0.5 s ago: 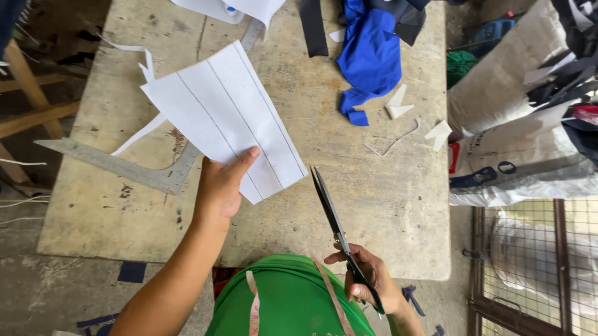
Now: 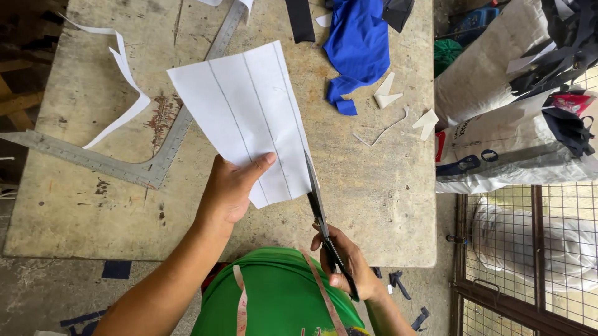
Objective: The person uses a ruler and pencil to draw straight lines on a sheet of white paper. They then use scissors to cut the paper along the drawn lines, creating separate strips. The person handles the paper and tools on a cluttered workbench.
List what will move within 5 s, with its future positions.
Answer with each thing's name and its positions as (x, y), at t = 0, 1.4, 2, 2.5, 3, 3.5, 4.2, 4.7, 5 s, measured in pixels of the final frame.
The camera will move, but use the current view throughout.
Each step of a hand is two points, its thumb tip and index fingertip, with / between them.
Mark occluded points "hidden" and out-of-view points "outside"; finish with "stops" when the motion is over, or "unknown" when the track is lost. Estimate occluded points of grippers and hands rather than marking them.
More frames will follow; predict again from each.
white paper sheet with pencil lines: (250, 121) (245, 114) (243, 113) (241, 113) (256, 134) (262, 150) (270, 168) (269, 170) (277, 184)
left hand: (273, 157)/(272, 144) (275, 156)/(269, 134) (273, 155)/(265, 127) (271, 155)/(263, 127) (279, 172)/(274, 148) (284, 185)/(284, 171) (285, 197)/(283, 172) (285, 200)/(281, 172) (291, 210)/(288, 182)
right hand: (330, 278)/(315, 228) (332, 285)/(315, 227) (327, 280)/(316, 230) (320, 275)/(317, 232) (322, 276)/(317, 231) (323, 274)/(317, 237) (328, 275)/(323, 225) (319, 268)/(319, 225) (323, 268)/(322, 218)

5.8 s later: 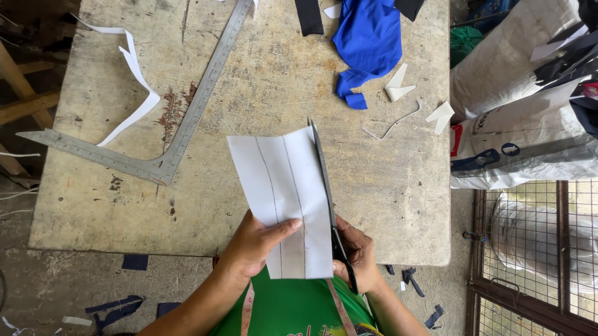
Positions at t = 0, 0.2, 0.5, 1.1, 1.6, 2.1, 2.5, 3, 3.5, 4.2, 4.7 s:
white paper sheet with pencil lines: (286, 201) (285, 203) (269, 189) (169, 91) (191, 95) (196, 94) (201, 93) (185, 94) (213, 105) (230, 119) (231, 130)
large black-handled scissors: (332, 211) (331, 210) (329, 205) (320, 231) (314, 225) (310, 220) stops
left hand: (299, 224)/(301, 201) (298, 227)/(300, 203) (283, 212)/(277, 180) (219, 125)/(210, 105) (238, 131)/(242, 158) (240, 127)/(233, 164) (243, 127)/(248, 142) (246, 131)/(253, 143) (261, 142)/(235, 181) (271, 155)/(241, 191) (231, 134)/(209, 155)
right hand: (329, 264)/(323, 212) (327, 260)/(323, 211) (323, 251)/(320, 213) (341, 287)/(318, 236) (329, 280)/(311, 226) (321, 278)/(309, 224) (317, 271)/(308, 225) (312, 271)/(309, 226) stops

